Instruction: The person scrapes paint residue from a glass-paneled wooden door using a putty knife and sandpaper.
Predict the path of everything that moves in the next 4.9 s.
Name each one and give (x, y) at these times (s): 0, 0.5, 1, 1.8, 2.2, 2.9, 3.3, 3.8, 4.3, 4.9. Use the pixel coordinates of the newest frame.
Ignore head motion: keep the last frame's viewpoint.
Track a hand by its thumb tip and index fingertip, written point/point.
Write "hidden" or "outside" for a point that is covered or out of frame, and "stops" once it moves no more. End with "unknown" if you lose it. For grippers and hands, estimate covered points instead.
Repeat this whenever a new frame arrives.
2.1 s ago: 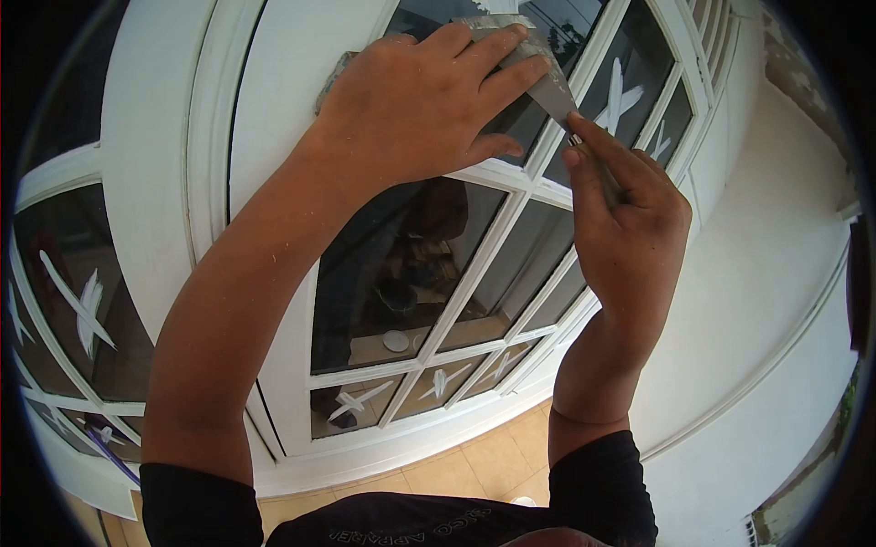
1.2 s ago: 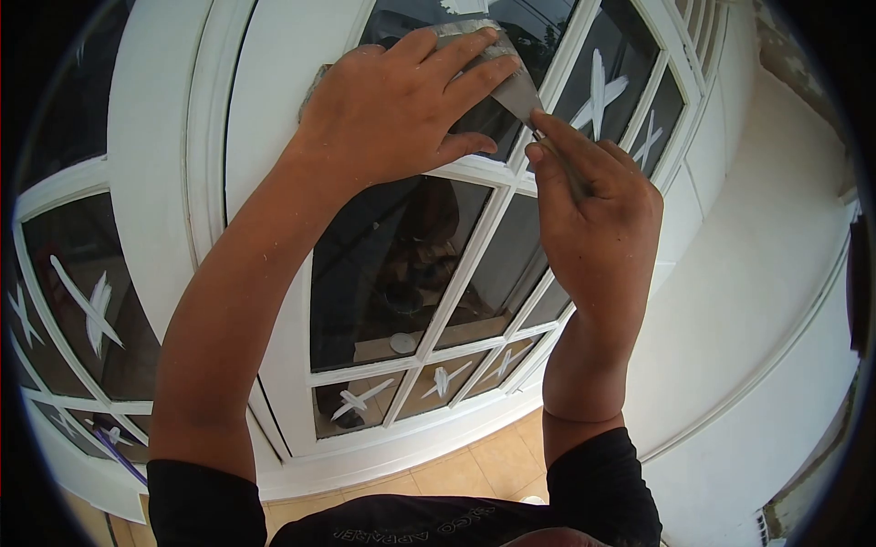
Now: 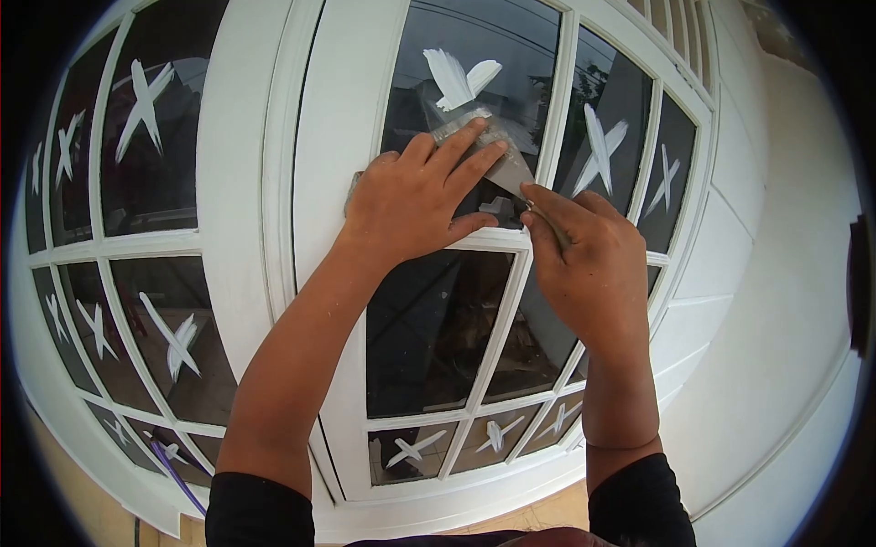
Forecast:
metal putty knife: (508, 170) (495, 171) (464, 175) (443, 166) (446, 159) (468, 165) (468, 160) (484, 162) (490, 158) (494, 150)
folded sandpaper piece: (353, 189) (351, 189) (313, 186) (307, 191) (309, 189) (308, 195) (305, 195) (314, 194) stops
left hand: (487, 220)/(496, 140) (482, 204)/(488, 136) (422, 168)/(457, 139) (415, 161)/(441, 128) (416, 156)/(439, 130) (443, 164)/(454, 142) (445, 166)/(453, 139) (454, 181)/(465, 147) (447, 178)/(469, 142) (445, 187)/(470, 142)
right hand: (539, 216)/(534, 191) (518, 222)/(514, 190) (472, 230)/(475, 199) (431, 228)/(446, 209) (440, 214)/(451, 192) (462, 238)/(470, 228) (450, 224)/(457, 231) (486, 217)/(493, 199) (473, 216)/(487, 221) (471, 214)/(487, 211)

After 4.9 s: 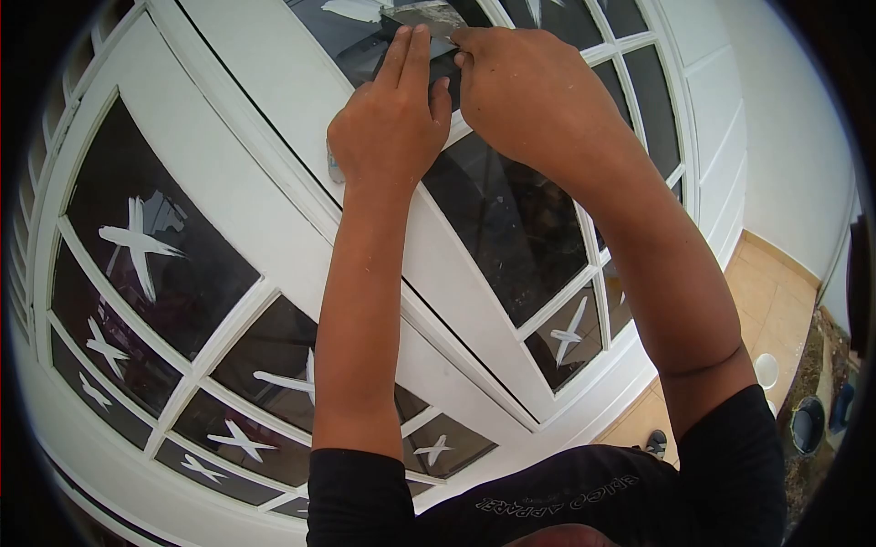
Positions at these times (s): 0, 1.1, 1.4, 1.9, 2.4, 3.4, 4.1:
metal putty knife: (443, 26) (457, 42) (460, 36) (456, 18) (467, 4) outside outside
left hand: (431, 84)/(419, 36) (435, 86)/(424, 38) (436, 83)/(422, 37) (438, 81)/(427, 37) (435, 82)/(424, 38) (461, 53)/outside (455, 53)/outside
right hand: (470, 80)/(480, 72) (481, 96)/(486, 77) (507, 83)/(488, 54) (503, 51)/(491, 40) (539, 33)/(523, 27) outside outside

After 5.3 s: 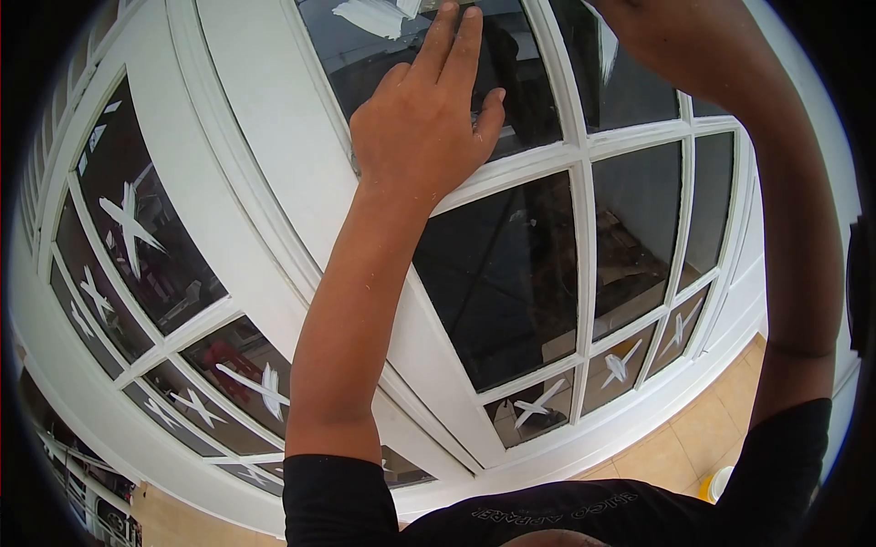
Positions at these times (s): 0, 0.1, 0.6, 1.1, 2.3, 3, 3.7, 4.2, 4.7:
metal putty knife: (493, 1) (501, 1) (498, 2) (507, 5) outside (517, 6) (504, 25) (503, 20) (506, 10)
left hand: (485, 96)/(469, 11) (484, 100)/(468, 17) (489, 88)/(479, 19) (485, 86)/(474, 18) (492, 91)/(498, 14) (493, 95)/(483, 15) stops
right hand: outside (619, 7)/(584, 1) (616, 8)/(573, 7) (599, 18)/(568, 9) outside (596, 37)/(568, 23) (575, 47)/(543, 36) (574, 41)/(541, 31) (578, 42)/(553, 31)

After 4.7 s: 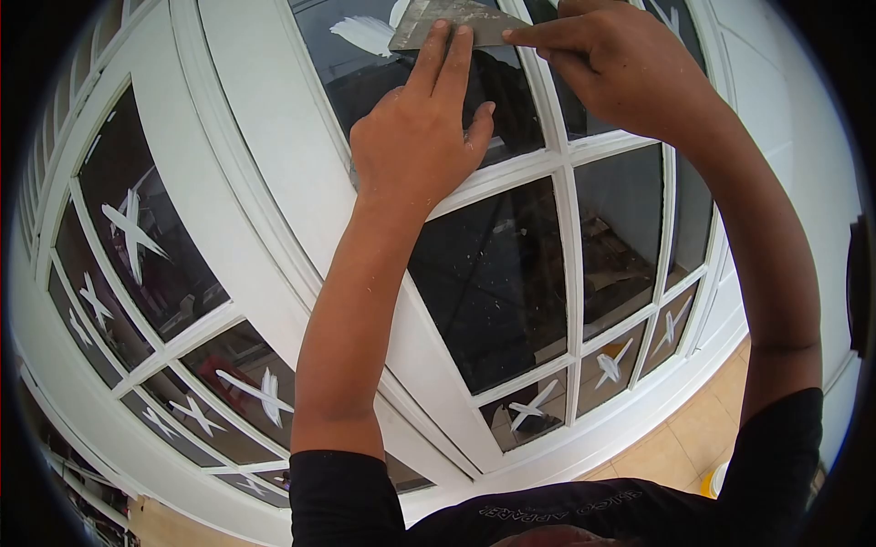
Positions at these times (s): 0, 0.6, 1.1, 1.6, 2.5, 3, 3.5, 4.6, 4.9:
metal putty knife: (490, 27) (486, 20) (484, 20) (483, 27) (472, 20) (487, 21) hidden (674, 491) (638, 501)
folded sandpaper piece: hidden hidden hidden hidden hidden hidden (446, 225) (529, 426) (544, 477)
left hand: (481, 105)/(464, 34) (479, 103)/(460, 31) (467, 106)/(449, 40) (479, 97)/(453, 28) (484, 107)/(462, 36) (480, 105)/(463, 40) (581, 258)/(568, 240) (581, 483)/(575, 467) (577, 532)/(576, 515)
right hand: (555, 55)/(533, 45) (554, 42)/(528, 33) (545, 44)/(519, 32) (553, 54)/(525, 45) (534, 41)/(505, 29) (565, 56)/(541, 35) (737, 407)/(742, 401) (669, 515)/(665, 511) (644, 531)/(650, 520)

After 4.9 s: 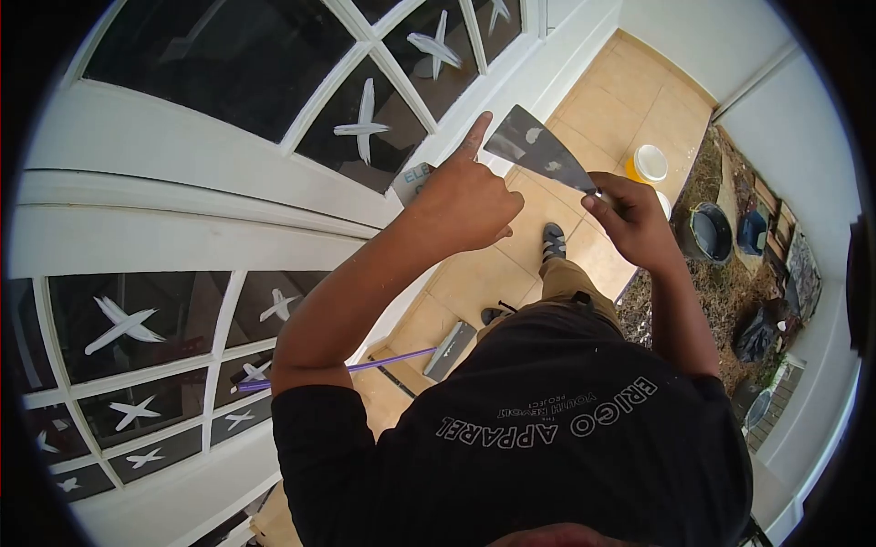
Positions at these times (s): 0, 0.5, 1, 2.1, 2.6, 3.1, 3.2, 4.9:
metal putty knife: (550, 159) (577, 105) (631, 69) (441, 189) (450, 77) (534, 59) (552, 67) (596, 157)
folded sandpaper piece: (413, 182) (469, 154) hidden hidden hidden (54, 142) (61, 122) hidden
left hand: (501, 229)/(485, 209) (556, 187)/(541, 176) (627, 117)/(614, 100) (377, 214)/(413, 221) (428, 132)/(400, 129) unknown
right hand: (584, 196)/(583, 181) (623, 127)/(611, 110) (655, 92)/(644, 84) (456, 243)/(472, 213) (451, 125)/(461, 120) (536, 90)/(541, 87) (555, 92)/(560, 90) (598, 190)/(607, 196)

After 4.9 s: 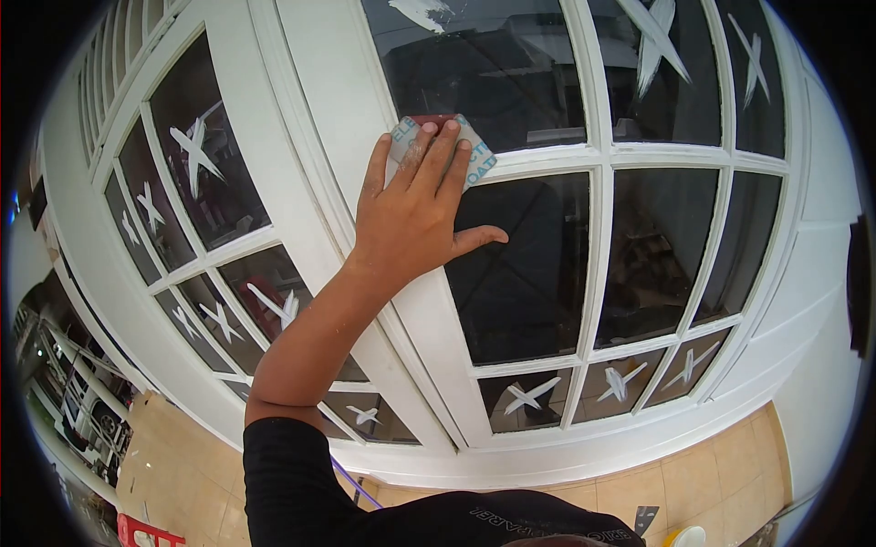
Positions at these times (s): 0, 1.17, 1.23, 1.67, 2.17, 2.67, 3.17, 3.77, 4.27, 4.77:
metal putty knife: (643, 522) (642, 517) (638, 518) (645, 533) (681, 471) (539, 64) (487, 91) (478, 83) (470, 71) (465, 64)
folded sandpaper piece: (443, 149) (476, 14) (464, 12) (517, 68) (461, 352) (426, 171) (438, 165) stops
left hand: (496, 221)/(466, 138) (452, 27)/outside (461, 40)/(447, 8) (498, 99)/(492, 82) (472, 321)/(461, 312) (428, 101)/(441, 70) (465, 114)/(449, 66) (472, 115)/(448, 63) (463, 110)/(444, 60) (465, 110)/(446, 54)
right hand: (619, 546)/outside (641, 525)/(644, 526) (644, 523)/(647, 524) (644, 529)/(646, 528) (669, 494)/(670, 489) (604, 154)/(574, 101) (522, 150)/(500, 114) (528, 136)/(491, 94) (517, 124)/(484, 86) (510, 116)/(481, 80)

